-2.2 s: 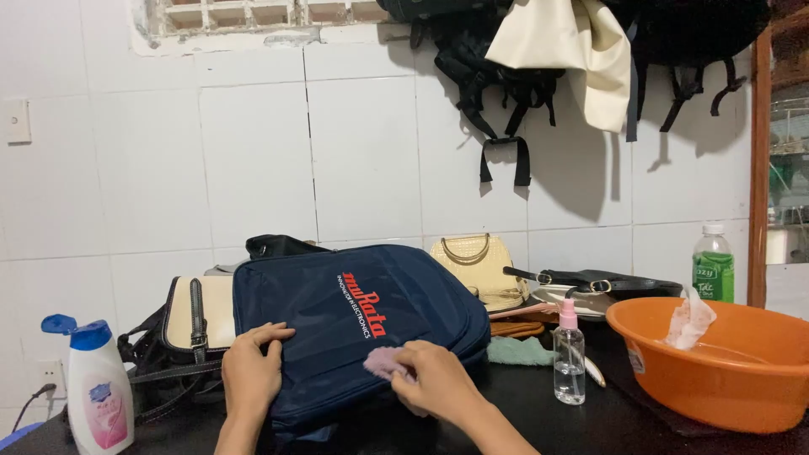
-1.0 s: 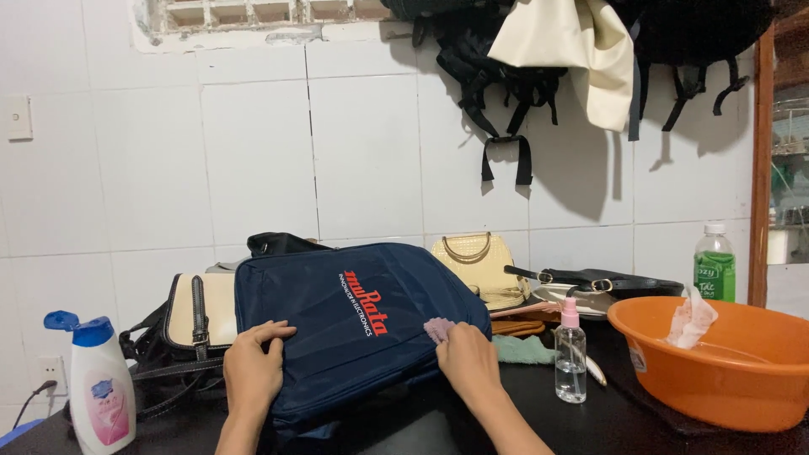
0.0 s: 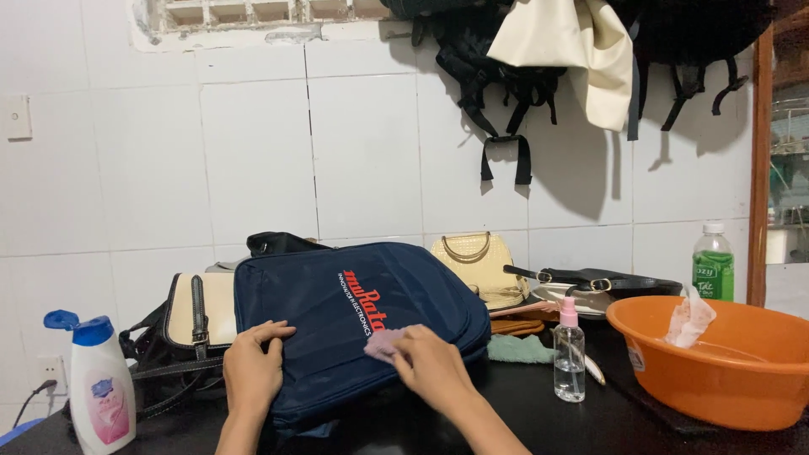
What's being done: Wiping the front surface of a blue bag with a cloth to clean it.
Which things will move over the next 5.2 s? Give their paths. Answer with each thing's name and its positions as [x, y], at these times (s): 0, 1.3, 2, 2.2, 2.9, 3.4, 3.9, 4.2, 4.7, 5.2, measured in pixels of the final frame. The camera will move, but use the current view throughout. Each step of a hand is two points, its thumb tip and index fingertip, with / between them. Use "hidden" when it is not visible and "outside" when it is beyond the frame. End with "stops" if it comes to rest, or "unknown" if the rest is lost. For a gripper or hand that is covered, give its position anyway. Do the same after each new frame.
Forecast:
navy blue Murata backpack: [355, 321] [354, 322] [354, 322] [353, 322] [352, 319] [351, 320] [346, 322] [327, 326] stops
small pink cloth: [384, 344] [421, 339] [395, 343] [422, 330] [419, 339] [393, 350] [419, 326] [407, 310] [417, 319] [443, 303]
left hand: [274, 340]/[295, 331] [273, 340]/[294, 333] [273, 340]/[293, 332] [273, 340]/[294, 332] [273, 338]/[293, 329] [271, 338]/[292, 330] [267, 337]/[286, 327] [376, 327]/[386, 309] [403, 328]/[401, 312] [436, 316]/[428, 290]
right hand: [394, 357]/[400, 361] [429, 352]/[439, 360] [406, 355]/[410, 364] [432, 340]/[435, 346] [427, 355]/[439, 361] [405, 361]/[416, 373] [426, 341]/[421, 318] [411, 328]/[414, 313] [408, 324]/[414, 306] [437, 408]/[436, 387]

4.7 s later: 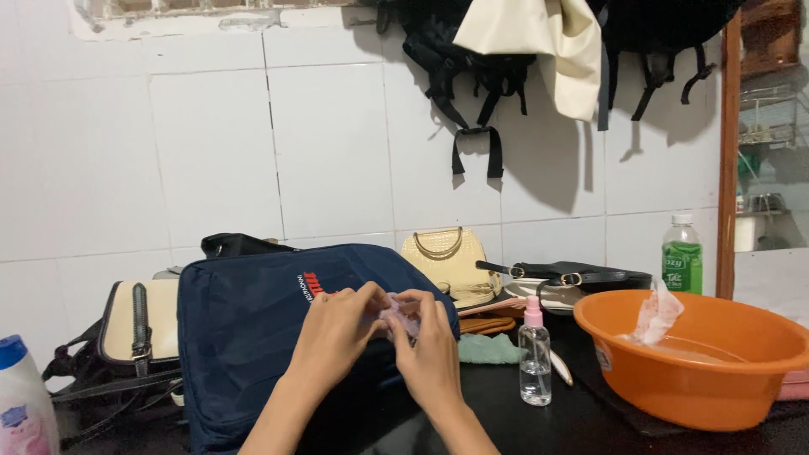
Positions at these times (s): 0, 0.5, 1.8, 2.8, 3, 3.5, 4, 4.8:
small pink cloth: [401, 315] [428, 298] [498, 334] stops
small green cloth: [488, 349] [488, 349] [307, 334] [322, 338] [324, 342] [332, 360] [337, 346] [342, 337]
left hand: [388, 323]/[385, 308] [422, 310]/[414, 284] [281, 323]/[298, 324] [306, 340]/[296, 342] [310, 345]/[297, 345] [305, 362]/[307, 358] [312, 342]/[318, 339] [320, 335]/[327, 333]
right hand: [392, 319]/[398, 301] [423, 402]/[422, 381] [379, 360]/[374, 339] [339, 375]/[354, 356] [338, 380]/[352, 358] [338, 383]/[355, 364] [339, 385]/[358, 373] [342, 392]/[359, 374]

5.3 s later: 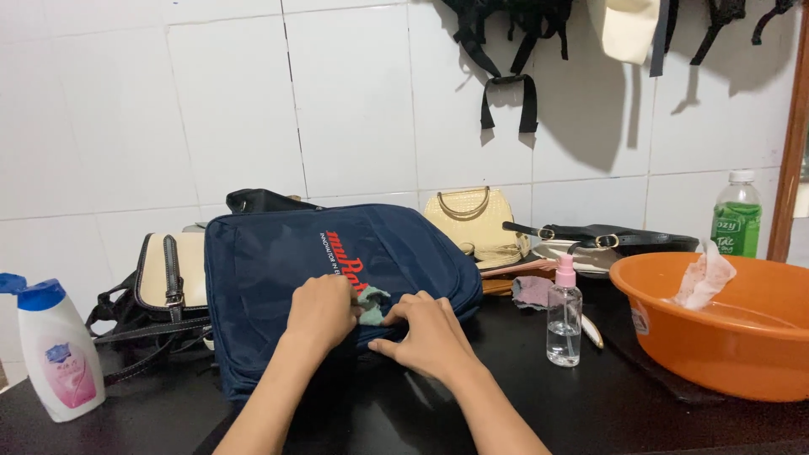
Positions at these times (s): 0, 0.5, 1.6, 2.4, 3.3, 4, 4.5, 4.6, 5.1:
small green cloth: [372, 305] [379, 310] [378, 282] [377, 311] [324, 279] [317, 308] [375, 315] [399, 307] [430, 297]
left hand: [356, 310]/[342, 309] [355, 313]/[360, 309] [356, 290]/[359, 298] [352, 308]/[360, 303] [301, 281]/[303, 275] [286, 314]/[294, 308] [341, 316]/[353, 315] [369, 303]/[380, 305] [407, 304]/[408, 299]
right hand: [369, 347]/[386, 330] [372, 350]/[389, 331] [372, 341]/[384, 331] [375, 340]/[385, 334] [378, 350]/[383, 339] [383, 346]/[391, 341] [461, 314]/[451, 302] [466, 325]/[455, 306] [465, 330]/[449, 304]

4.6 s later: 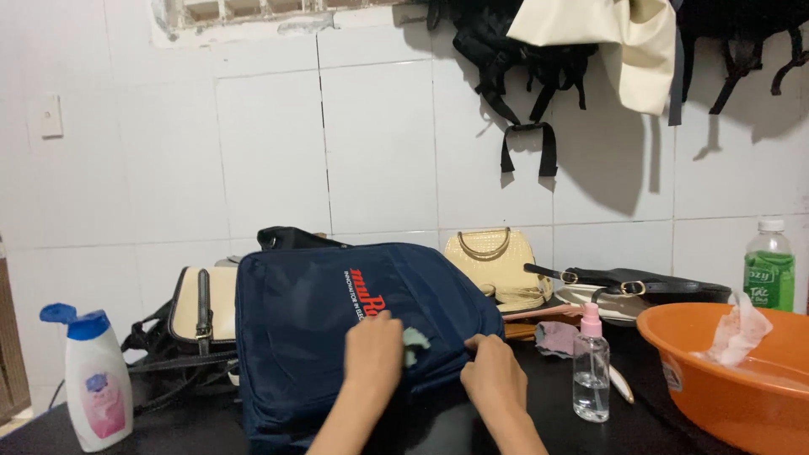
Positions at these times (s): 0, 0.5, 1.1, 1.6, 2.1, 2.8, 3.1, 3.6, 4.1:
small green cloth: [413, 344] [444, 334] [383, 376] [311, 404] [333, 399] [446, 353] [429, 365] [366, 390] [289, 406]
left hand: [384, 339]/[394, 341] [422, 341]/[423, 336] [370, 378]/[368, 370] [294, 402]/[300, 395] [302, 399]/[318, 390] [417, 360]/[428, 354] [405, 379]/[408, 367] [352, 406]/[354, 378] [266, 442]/[287, 388]

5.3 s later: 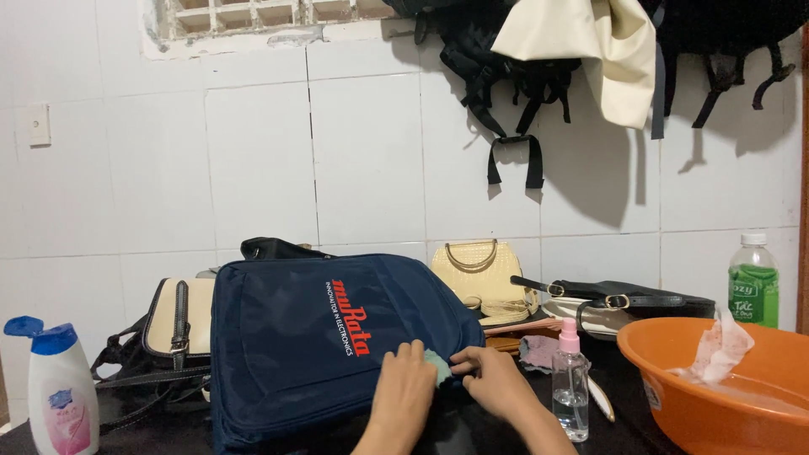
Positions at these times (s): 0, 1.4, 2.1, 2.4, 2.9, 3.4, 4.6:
small green cloth: [436, 367] [291, 429] [368, 405] [401, 391] [429, 373] [394, 403] [283, 392]
left hand: [425, 378]/[424, 381] [258, 448]/[281, 419] [336, 429]/[341, 420] [377, 413]/[376, 397] [402, 389]/[406, 386] [362, 419]/[373, 410] [257, 402]/[275, 390]

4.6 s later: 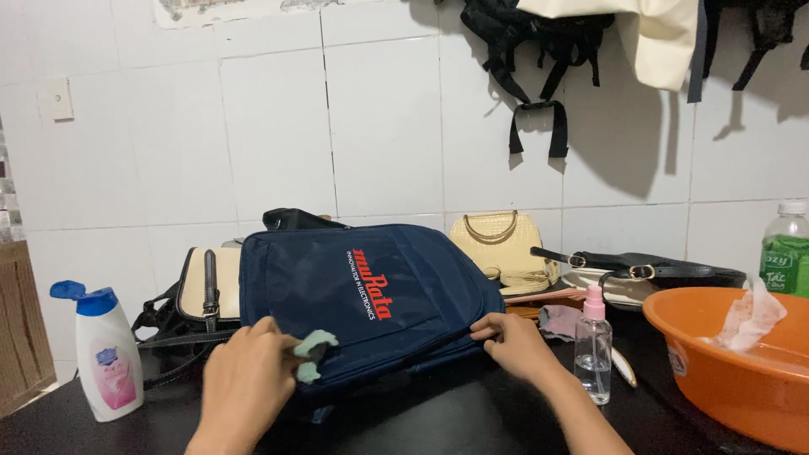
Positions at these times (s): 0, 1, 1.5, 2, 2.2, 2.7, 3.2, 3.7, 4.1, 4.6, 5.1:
small green cloth: [312, 351] [439, 319] [369, 366] [293, 358] [298, 331] [328, 313] [343, 329] [354, 336] [359, 339] [375, 338] [428, 319]
left hand: [288, 360]/[304, 350] [416, 328]/[424, 328] [343, 371]/[353, 366] [273, 367]/[279, 359] [274, 336]/[279, 337] [304, 324]/[306, 313] [321, 352]/[319, 337] [322, 349]/[333, 353] [324, 351]/[337, 357] [344, 344]/[356, 350] [403, 320]/[409, 318]

